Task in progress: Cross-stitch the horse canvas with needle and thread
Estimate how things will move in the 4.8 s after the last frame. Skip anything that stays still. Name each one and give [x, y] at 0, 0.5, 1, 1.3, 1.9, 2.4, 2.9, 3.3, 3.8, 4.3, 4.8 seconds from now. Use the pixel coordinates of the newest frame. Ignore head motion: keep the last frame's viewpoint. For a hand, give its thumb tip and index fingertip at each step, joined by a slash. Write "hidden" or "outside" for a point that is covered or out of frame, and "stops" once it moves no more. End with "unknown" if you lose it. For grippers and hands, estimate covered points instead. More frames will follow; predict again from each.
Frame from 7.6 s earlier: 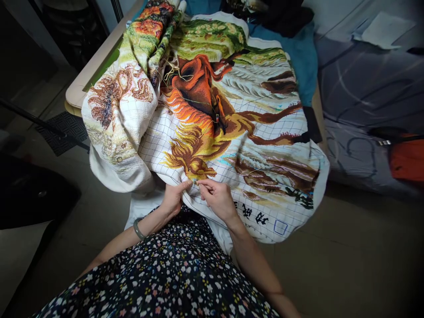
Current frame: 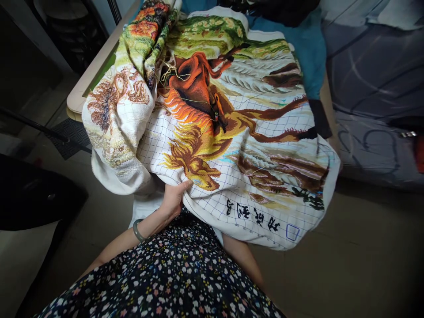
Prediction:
needle with yellow thread: hidden hidden hidden [195, 185] [218, 180] [195, 180] [195, 180] [191, 182] stops

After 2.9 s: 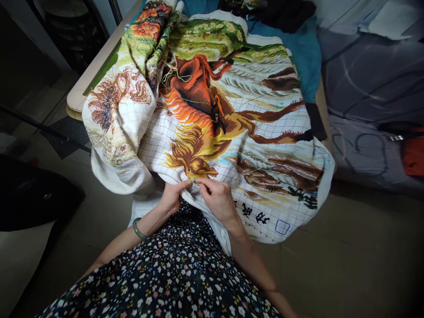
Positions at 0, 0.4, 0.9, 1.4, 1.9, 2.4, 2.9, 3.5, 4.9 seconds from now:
needle with yellow thread: [196, 180] [192, 182] [192, 183] [192, 183] [193, 184] [197, 178] [236, 169] [196, 184] [193, 183]
right hand: [202, 183]/[193, 181] [192, 185]/[193, 186] [192, 186]/[193, 189] [193, 186]/[193, 190] [194, 186]/[193, 189] [196, 179]/[197, 177] [238, 165]/[236, 169] [199, 186]/[194, 185] [194, 187]/[193, 189]

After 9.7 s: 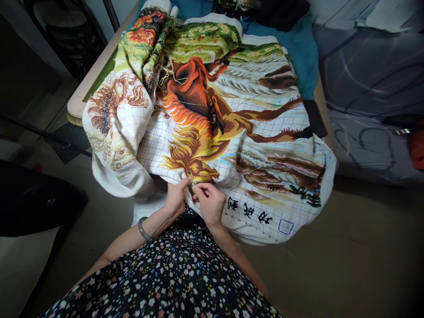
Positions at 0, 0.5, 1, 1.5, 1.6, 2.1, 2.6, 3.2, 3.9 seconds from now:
needle with yellow thread: [193, 184] [207, 178] [196, 181] [229, 162] [219, 175] [196, 184] [195, 184] stops
left hand: [193, 177]/[184, 164] [194, 183]/[182, 164] [196, 185]/[183, 165] [195, 184]/[182, 164] [194, 185]/[183, 165] stops
right hand: [195, 185]/[195, 188] [205, 175]/[203, 180] [194, 182]/[197, 185] [233, 163]/[234, 166] [218, 172]/[219, 174] [200, 186]/[193, 185] [199, 184]/[192, 184] [195, 185]/[193, 187] [198, 183]/[192, 184]

